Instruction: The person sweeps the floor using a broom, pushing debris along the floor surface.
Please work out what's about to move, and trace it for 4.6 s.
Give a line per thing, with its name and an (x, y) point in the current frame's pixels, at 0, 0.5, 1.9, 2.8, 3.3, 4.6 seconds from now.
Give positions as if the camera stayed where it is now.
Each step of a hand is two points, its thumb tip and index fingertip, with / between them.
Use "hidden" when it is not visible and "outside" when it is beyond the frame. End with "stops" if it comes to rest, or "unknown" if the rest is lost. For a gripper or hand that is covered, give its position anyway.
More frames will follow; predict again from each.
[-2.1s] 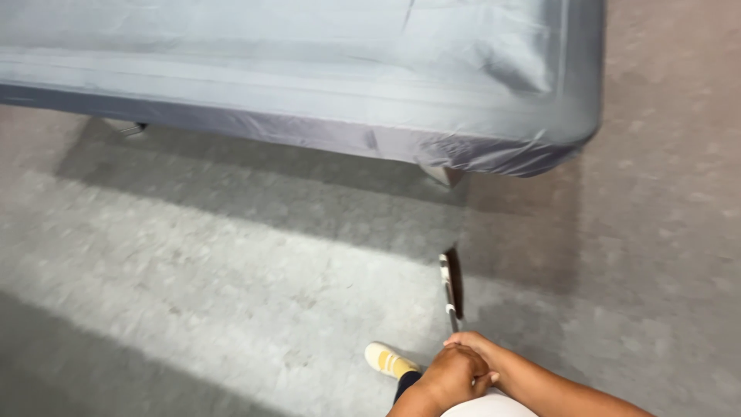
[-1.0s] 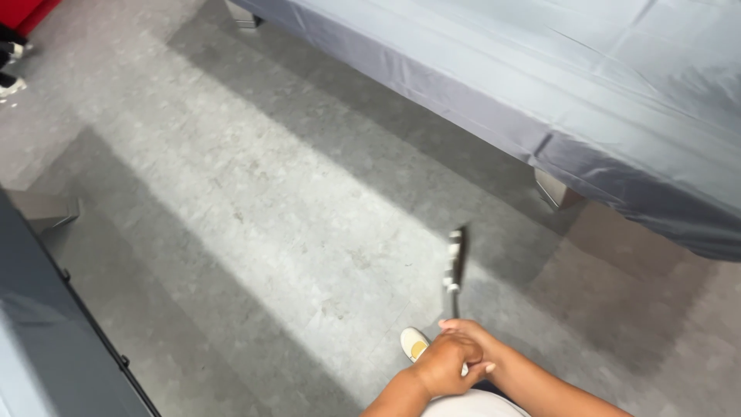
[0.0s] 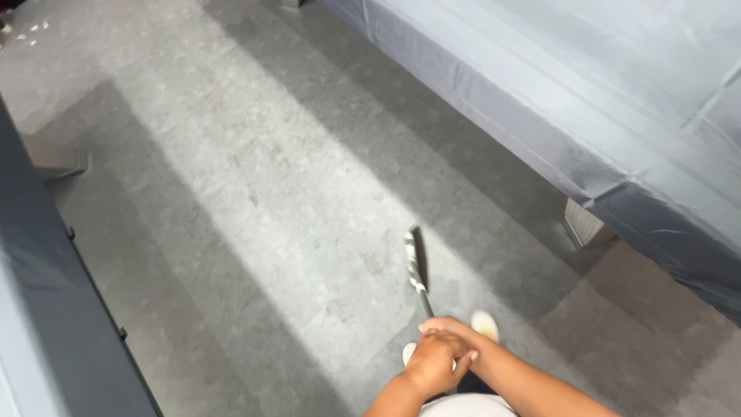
broom with white head and grey handle: (418, 283) (471, 268) (315, 234) (289, 245) (287, 234) (362, 296)
left hand: (475, 357)/(466, 359) (502, 359)/(488, 362) (313, 313)/(305, 318) (236, 302)/(222, 298) (202, 325)/(201, 315) (284, 351)/(285, 332)
right hand: (417, 321)/(423, 329) (460, 308)/(460, 319) (302, 283)/(305, 291) (261, 264)/(256, 273) (260, 270)/(250, 278) (330, 300)/(317, 300)

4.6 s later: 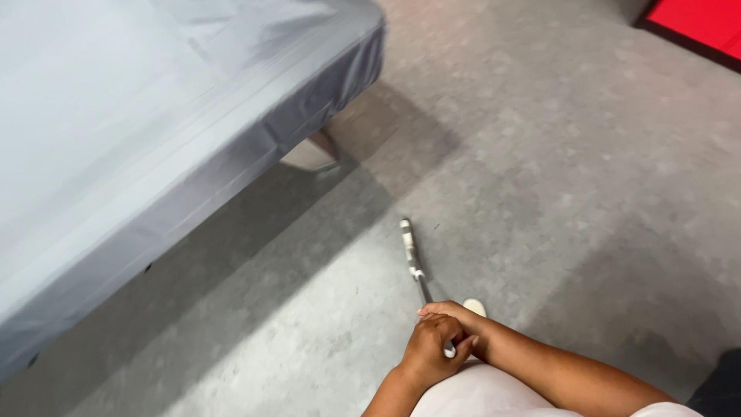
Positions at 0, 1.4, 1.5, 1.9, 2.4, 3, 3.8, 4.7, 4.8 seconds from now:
broom with white head and grey handle: (416, 270) (450, 244) (457, 230) (521, 257) (452, 198) (504, 241) (560, 233) (551, 222) (567, 247)
left hand: (476, 343)/(458, 345) (475, 324)/(479, 323) (480, 312)/(492, 307) (531, 332)/(518, 325) (458, 240)/(462, 242) (491, 283)/(486, 276) (560, 289)/(548, 285) (566, 290)/(550, 279) (566, 288)/(549, 278)
right hand: (423, 307)/(424, 322) (453, 280)/(443, 289) (470, 272)/(455, 279) (508, 287)/(494, 289) (446, 233)/(438, 232) (485, 288)/(478, 281) (540, 284)/(531, 279) (540, 274)/(531, 272) (538, 280)/(529, 278)

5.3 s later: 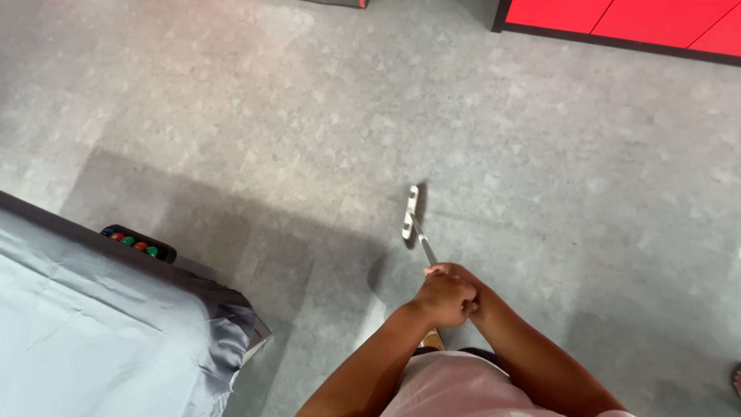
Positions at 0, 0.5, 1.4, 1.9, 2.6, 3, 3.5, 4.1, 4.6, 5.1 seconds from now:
broom with white head and grey handle: (421, 235) (560, 256) (612, 225) (499, 229) (609, 229) (473, 186) (639, 198) (577, 149) (661, 172) (566, 138)
left hand: (467, 308)/(466, 311) (600, 344)/(577, 336) (686, 339)/(648, 324) (567, 316)/(549, 315) (622, 315)/(609, 302) (525, 279)/(521, 273) (639, 267)/(606, 264) (680, 237)/(661, 237) (697, 240)/(665, 240) (705, 208)/(671, 206)
right hand: (439, 286)/(431, 288) (511, 288)/(501, 291) (580, 273)/(570, 278) (494, 282)/(487, 292) (568, 267)/(559, 270) (467, 242)/(474, 251) (586, 237)/(581, 242) (597, 215)/(594, 219) (614, 216)/(610, 220) (600, 193)/(589, 199)

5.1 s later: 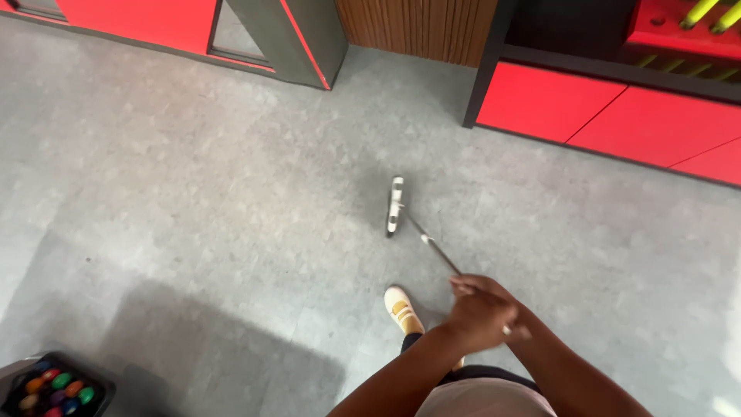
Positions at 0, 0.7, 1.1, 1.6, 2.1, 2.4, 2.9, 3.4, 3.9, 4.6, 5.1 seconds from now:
broom with white head and grey handle: (425, 237) (460, 220) (512, 185) (531, 202) (585, 173) (573, 195) (503, 185) (474, 190) (515, 153) (437, 122) (428, 100)
left hand: (523, 339)/(501, 329) (531, 298)/(528, 296) (608, 269)/(590, 269) (587, 270)/(586, 267) (705, 270)/(697, 266) (653, 263)/(657, 260) (618, 250)/(615, 239) (558, 242)/(563, 239) (593, 211)/(588, 209) (538, 160)/(537, 157) (495, 118)/(500, 117)
right hand: (465, 290)/(458, 294) (479, 272)/(468, 276) (542, 242)/(529, 237) (524, 254)/(523, 263) (611, 230)/(621, 236) (577, 245)/(589, 249) (545, 229)/(560, 234) (500, 227)/(515, 229) (532, 199)/(542, 202) (507, 138)/(488, 140) (476, 117)/(459, 123)

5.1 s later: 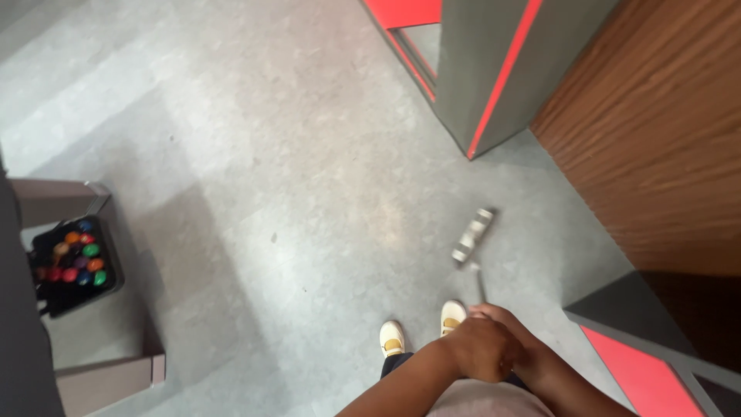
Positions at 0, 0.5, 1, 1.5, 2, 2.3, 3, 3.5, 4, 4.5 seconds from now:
broom with white head and grey handle: (475, 265) (433, 199) (415, 174) (385, 126) (344, 237) (345, 164) (347, 216) (350, 139) (337, 244) (335, 127)
left hand: (503, 368)/(512, 367) (493, 310)/(496, 308) (456, 226)/(475, 220) (453, 171)/(454, 167) (423, 164)/(421, 175) (418, 123)/(417, 136) (427, 121)/(422, 138) (426, 113)/(427, 126) (392, 153)/(401, 171) (393, 94)/(401, 106)
right hand: (494, 337)/(480, 314) (481, 268)/(458, 253) (453, 206)/(444, 209) (410, 165)/(415, 165) (386, 222)/(390, 225) (388, 165)/(390, 168) (394, 202)/(392, 208) (390, 157)/(390, 155) (378, 217)/(378, 222) (377, 138)/(378, 135)

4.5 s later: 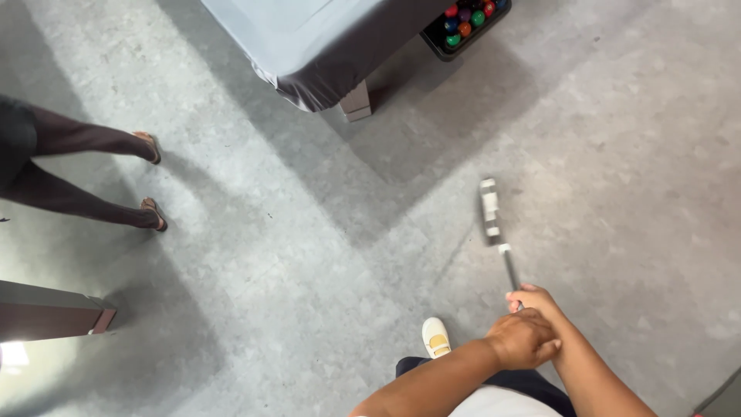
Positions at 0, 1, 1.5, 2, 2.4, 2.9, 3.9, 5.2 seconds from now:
broom with white head and grey handle: (504, 247) (513, 207) (413, 223) (479, 220) (395, 223) (465, 192) (471, 174) (460, 132)
left hand: (560, 346)/(547, 350) (617, 283)/(598, 290) (521, 304)/(506, 309) (537, 298)/(524, 303) (476, 302)/(463, 310) (522, 274)/(508, 281) (556, 242)/(540, 253) (502, 195)/(487, 204)
right hand: (507, 292)/(513, 287) (547, 261)/(547, 254) (447, 276)/(445, 264) (481, 264)/(485, 260) (424, 275)/(430, 263) (478, 238)/(482, 233) (499, 221)/(502, 216) (453, 194)/(460, 186)

